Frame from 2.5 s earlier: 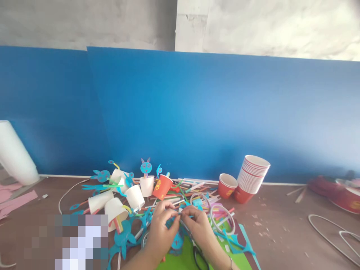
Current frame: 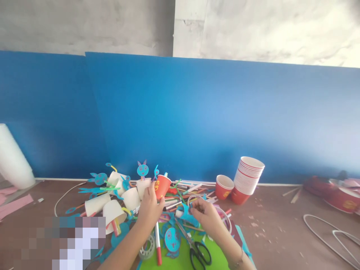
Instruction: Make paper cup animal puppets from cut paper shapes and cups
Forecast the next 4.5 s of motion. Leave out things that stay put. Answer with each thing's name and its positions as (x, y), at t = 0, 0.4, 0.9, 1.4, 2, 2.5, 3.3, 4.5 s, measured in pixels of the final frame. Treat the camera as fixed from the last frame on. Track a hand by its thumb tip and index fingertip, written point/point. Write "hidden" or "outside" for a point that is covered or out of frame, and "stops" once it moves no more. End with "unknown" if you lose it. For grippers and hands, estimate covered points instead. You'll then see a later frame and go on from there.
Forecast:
red paper cup with yellow print: (163, 187) (164, 198) stops
blue paper animal face: (172, 240) (172, 240) (172, 240) (174, 241) (179, 239) (180, 237) (180, 237) (177, 223)
left hand: (160, 196)/(156, 181) (162, 209)/(156, 190) (162, 210)/(154, 193) (170, 239)/(168, 234) (174, 231)/(176, 232) (176, 232)/(174, 232) (177, 231)/(172, 231) (175, 218)/(169, 221)
right hand: (192, 209)/(193, 211) (195, 200)/(196, 203) (192, 209)/(192, 199) (186, 221)/(184, 218) (184, 219)/(182, 217) (182, 221)/(180, 219) (180, 222)/(179, 220) (182, 212)/(181, 210)

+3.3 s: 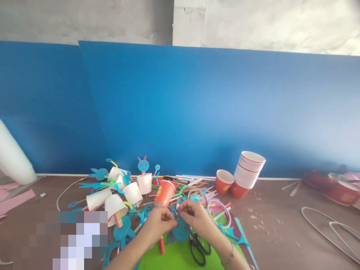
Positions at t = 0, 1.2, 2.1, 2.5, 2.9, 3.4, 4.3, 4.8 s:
blue paper animal face: (181, 229) (177, 216) (172, 209) (171, 209) (174, 217) (175, 231) stops
thin white tape roll: (219, 214) (219, 214) (219, 214) (219, 214) (219, 214) (219, 214) (189, 202) (187, 203)
left hand: (178, 224)/(173, 224) (175, 212)/(170, 214) (168, 205)/(165, 207) (165, 205)/(164, 205) (167, 212)/(168, 212) (178, 214)/(176, 221) (179, 226)/(181, 229) (179, 224)/(180, 230)
right hand: (181, 215)/(180, 213) (182, 205)/(181, 203) (177, 234)/(171, 236) (177, 237)/(170, 236) (184, 238)/(178, 241) (182, 218)/(179, 215) (186, 206)/(183, 208) (184, 210)/(179, 208)

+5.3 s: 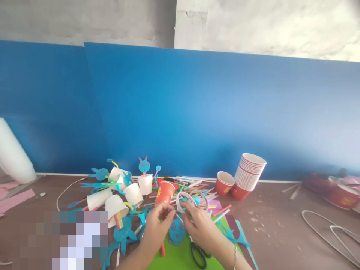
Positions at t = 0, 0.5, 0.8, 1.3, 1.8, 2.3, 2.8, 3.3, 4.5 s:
thin white tape roll: (186, 205) (184, 208) (184, 210) (184, 210) (184, 209) (184, 209) (183, 207) (200, 202) (212, 210)
left hand: (174, 211)/(174, 213) (172, 213)/(176, 216) (172, 214)/(175, 218) (172, 216)/(178, 205) (173, 216)/(176, 219) (173, 214)/(176, 219) (172, 212)/(174, 220) (175, 205)/(174, 208) (173, 210)/(171, 202)
right hand: (185, 214)/(180, 214) (184, 220)/(178, 220) (182, 215)/(177, 219) (181, 214)/(177, 219) (181, 216)/(178, 221) (180, 215)/(177, 221) (182, 213)/(179, 219) (194, 204)/(191, 204) (180, 215)/(180, 221)

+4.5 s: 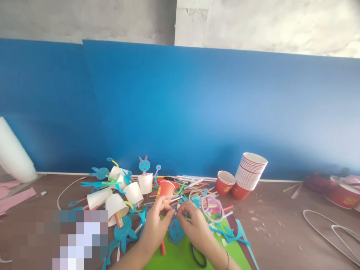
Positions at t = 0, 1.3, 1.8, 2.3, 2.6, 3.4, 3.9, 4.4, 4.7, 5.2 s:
left hand: (173, 209)/(172, 201) (183, 220)/(181, 210) (176, 214)/(175, 205) (172, 211)/(173, 202) (173, 212)/(173, 203) (175, 212)/(173, 202) (174, 217)/(175, 204) (170, 229)/(170, 203) (170, 228)/(170, 202) (178, 221)/(171, 204)
right hand: (180, 214)/(180, 220) (184, 207)/(187, 196) (179, 212)/(184, 198) (179, 214)/(182, 200) (180, 214)/(182, 200) (178, 215)/(181, 199) (180, 219)/(177, 201) (186, 215)/(183, 199) (186, 214)/(185, 198) (185, 212)/(185, 196)

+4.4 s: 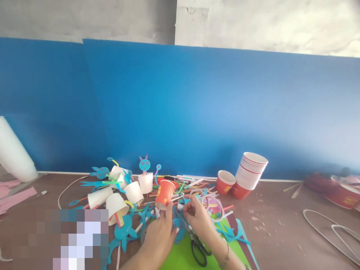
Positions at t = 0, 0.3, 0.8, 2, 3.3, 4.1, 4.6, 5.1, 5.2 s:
blue paper animal face: (179, 230) (179, 231) (181, 226) (181, 224) (182, 222) (172, 203) (170, 200) stops
left hand: (171, 228)/(171, 202) (170, 227)/(171, 202) (178, 220)/(171, 203) (176, 218)/(170, 202) (177, 218)/(172, 202) (168, 200)/(161, 190) (167, 197)/(160, 189) stops
right hand: (186, 214)/(183, 199) (186, 213)/(185, 198) (185, 211)/(186, 196) (183, 209)/(186, 197) (184, 213)/(186, 193) (183, 207)/(186, 209) (185, 200)/(188, 212) (179, 209)/(185, 209) (180, 210)/(186, 211)

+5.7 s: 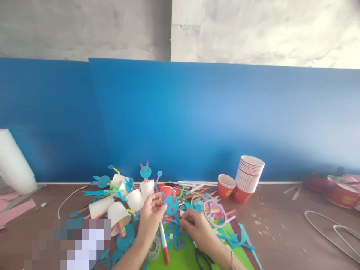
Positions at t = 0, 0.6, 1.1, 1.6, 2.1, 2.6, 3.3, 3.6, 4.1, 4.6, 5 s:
red paper cup with yellow print: (168, 192) (168, 192) (168, 192) (168, 192) (168, 192) (168, 192) (168, 192) (168, 192) (168, 192) (168, 192) (163, 200)
blue paper animal face: (171, 205) (170, 205) (170, 205) (175, 218) (181, 239) stops
thin white tape roll: (215, 214) (215, 214) (215, 214) (215, 214) (213, 212) (190, 208) (185, 211) (185, 213) (200, 205) (208, 208) (208, 208)
left hand: (169, 203)/(162, 195) (167, 202)/(160, 194) (167, 203)/(160, 195) (171, 215)/(169, 204) (174, 229)/(181, 220) (178, 227)/(185, 208) (176, 215)/(177, 221) (176, 218)/(177, 226) (168, 201)/(169, 207) (172, 205)/(175, 213) (166, 203)/(162, 190)
right hand: (181, 221)/(182, 227) (181, 225)/(183, 229) (180, 233)/(181, 238) (194, 228)/(197, 233) (212, 218)/(205, 213) (186, 216)/(188, 222) (184, 219)/(178, 224) (182, 220)/(179, 231) (194, 207)/(190, 214) (181, 211)/(180, 213) (184, 201)/(182, 205)

